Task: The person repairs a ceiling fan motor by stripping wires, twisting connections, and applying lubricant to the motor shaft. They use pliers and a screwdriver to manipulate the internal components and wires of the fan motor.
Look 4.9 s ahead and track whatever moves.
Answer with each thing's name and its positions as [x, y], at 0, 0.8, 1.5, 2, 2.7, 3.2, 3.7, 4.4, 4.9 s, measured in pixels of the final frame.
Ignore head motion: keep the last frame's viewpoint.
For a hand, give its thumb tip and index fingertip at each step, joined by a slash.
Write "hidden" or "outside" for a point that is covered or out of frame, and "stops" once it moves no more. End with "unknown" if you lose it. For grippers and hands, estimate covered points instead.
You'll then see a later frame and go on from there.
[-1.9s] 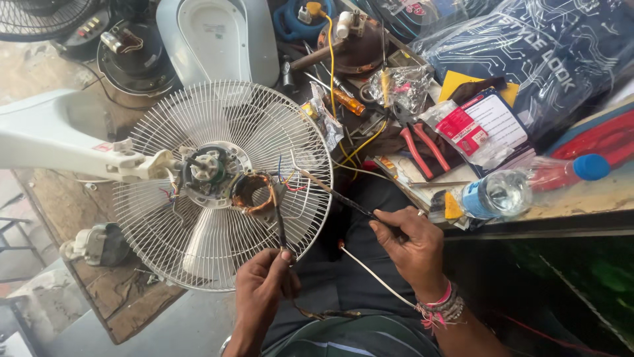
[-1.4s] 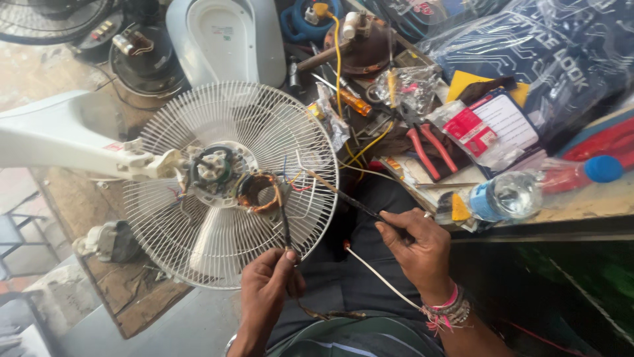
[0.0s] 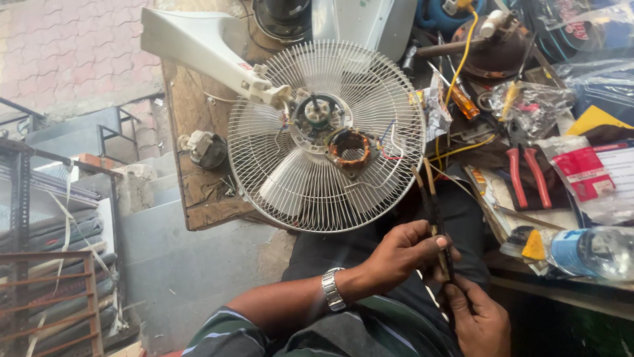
copper-wound motor stator: [350, 150] [350, 150] [350, 150] [350, 150] [350, 150] [370, 178] stops
black test probe with lead: [429, 209] [446, 230] [216, 295] [257, 254] hidden hidden hidden hidden hidden
black test probe with lead: [437, 210] [456, 231] [225, 284] [273, 246] hidden hidden hidden hidden hidden
left hand: [441, 240]/[445, 247] [458, 261]/[459, 270] [254, 292]/[262, 287] [295, 261]/[308, 261] [400, 278]/[406, 271] [353, 191]/[339, 173] [364, 204]/[333, 168] [362, 202]/[343, 177] [361, 200]/[346, 177]
right hand: [448, 287]/[444, 276] [591, 350]/[601, 335] outside [540, 157]/[610, 115] [479, 336]/[484, 337] [492, 288]/[496, 284] [444, 266]/[447, 262] [445, 264]/[449, 261] [441, 262]/[445, 258]

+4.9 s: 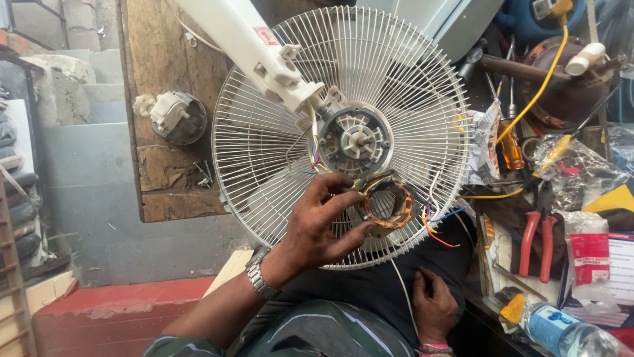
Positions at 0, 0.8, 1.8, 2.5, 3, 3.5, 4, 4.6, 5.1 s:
copper-wound motor stator: [385, 203] [394, 196] [404, 198] [409, 191] [412, 185] [411, 185] [413, 188] [406, 179] [405, 178]
left hand: [371, 229]/[362, 196] [378, 234]/[343, 162] [412, 243]/[395, 154] [408, 219]/[376, 156] [393, 223]/[396, 215] [408, 227]/[405, 211] [409, 220]/[410, 205] [403, 219]/[415, 200] [412, 221]/[416, 204]
right hand: [419, 273]/[423, 270] [371, 229]/[462, 191] [440, 211]/[442, 187] [448, 202]/[450, 184] [428, 230]/[436, 221] [426, 230]/[431, 222] [426, 226]/[433, 219] [420, 207]/[422, 199] [417, 205]/[423, 197]

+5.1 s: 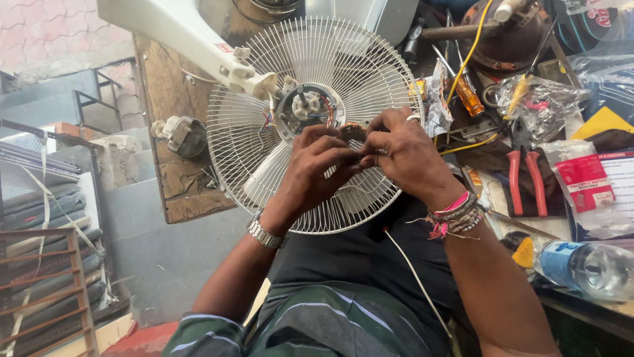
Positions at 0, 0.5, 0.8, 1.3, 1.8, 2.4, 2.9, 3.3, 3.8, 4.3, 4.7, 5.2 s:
left hand: [360, 171]/[356, 154] [358, 167]/[356, 155] [350, 168]/[351, 151] [346, 175]/[350, 168] [350, 177]/[360, 168] [361, 181]/[364, 173] [358, 166]/[356, 141] [371, 165]/[368, 140] [361, 162]/[365, 139] [362, 165]/[362, 147] [361, 164]/[366, 144] [360, 166]/[359, 128]
right hand: [366, 161]/[367, 151] [367, 160]/[362, 151] [368, 154]/[362, 148] [367, 156]/[363, 149] [367, 155]/[363, 149] [367, 156]/[362, 148] [370, 157]/[365, 147] [378, 155]/[383, 143] [365, 171]/[371, 166] [374, 168]/[381, 170] [369, 171]/[377, 168] [382, 151]/[385, 140]

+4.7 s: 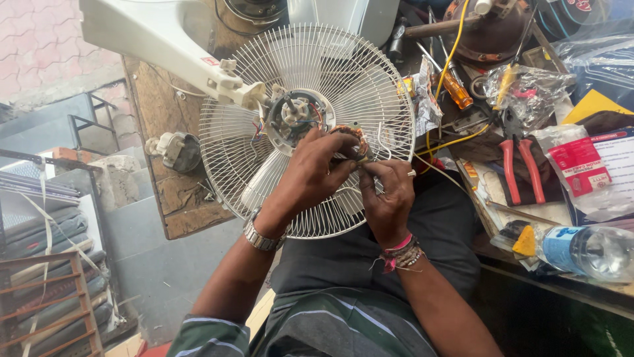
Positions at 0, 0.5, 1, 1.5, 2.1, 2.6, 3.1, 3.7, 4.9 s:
left hand: [351, 165]/[354, 144] [350, 166]/[346, 130] [348, 167]/[333, 107] [347, 169]/[327, 105] [351, 171]/[340, 108] [350, 168]/[342, 112] [350, 168]/[345, 117] [353, 166]/[357, 142] [354, 170]/[352, 156]
right hand: [360, 171]/[367, 168] [370, 150]/[372, 139] [363, 148]/[356, 145] [355, 146]/[357, 139] [363, 179]/[373, 169] [365, 172]/[372, 171] [357, 174]/[360, 171] [358, 179]/[369, 171] [356, 185]/[363, 184]

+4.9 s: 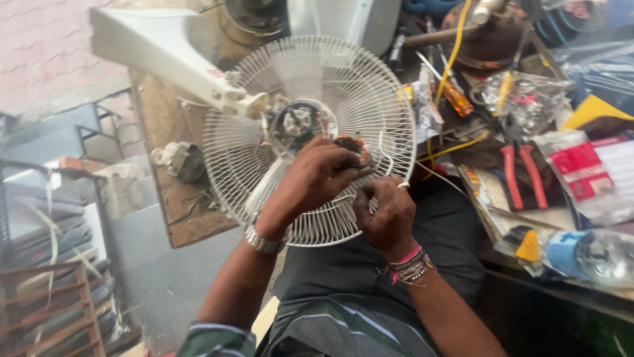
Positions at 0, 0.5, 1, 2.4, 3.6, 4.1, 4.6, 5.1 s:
clear plastic packet with red label: [580, 172] [580, 172] [580, 172] [538, 97] [503, 97] stops
right hand: [359, 190]/[366, 189] [437, 187]/[443, 189] [483, 182]/[490, 175] [536, 107]/[543, 109] [487, 138]/[507, 132] [500, 114]/[507, 109] [502, 114]/[507, 109] [583, 138]/[592, 128]

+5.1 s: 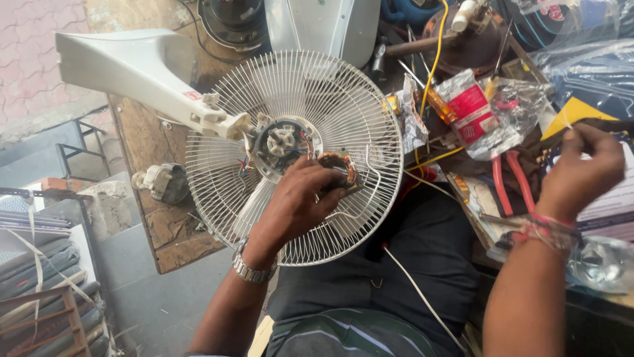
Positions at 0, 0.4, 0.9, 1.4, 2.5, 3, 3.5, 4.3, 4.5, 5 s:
thin white tying strip: [567, 122] [389, 252] [413, 213] [516, 155] outside outside outside [398, 221] [391, 216] [376, 205]
right hand: [566, 142]/[574, 132] [409, 252]/[413, 246] [431, 221]/[431, 218] [525, 157]/[527, 151] outside outside outside [402, 226]/[410, 226] [391, 221]/[399, 222] [379, 212]/[386, 213]

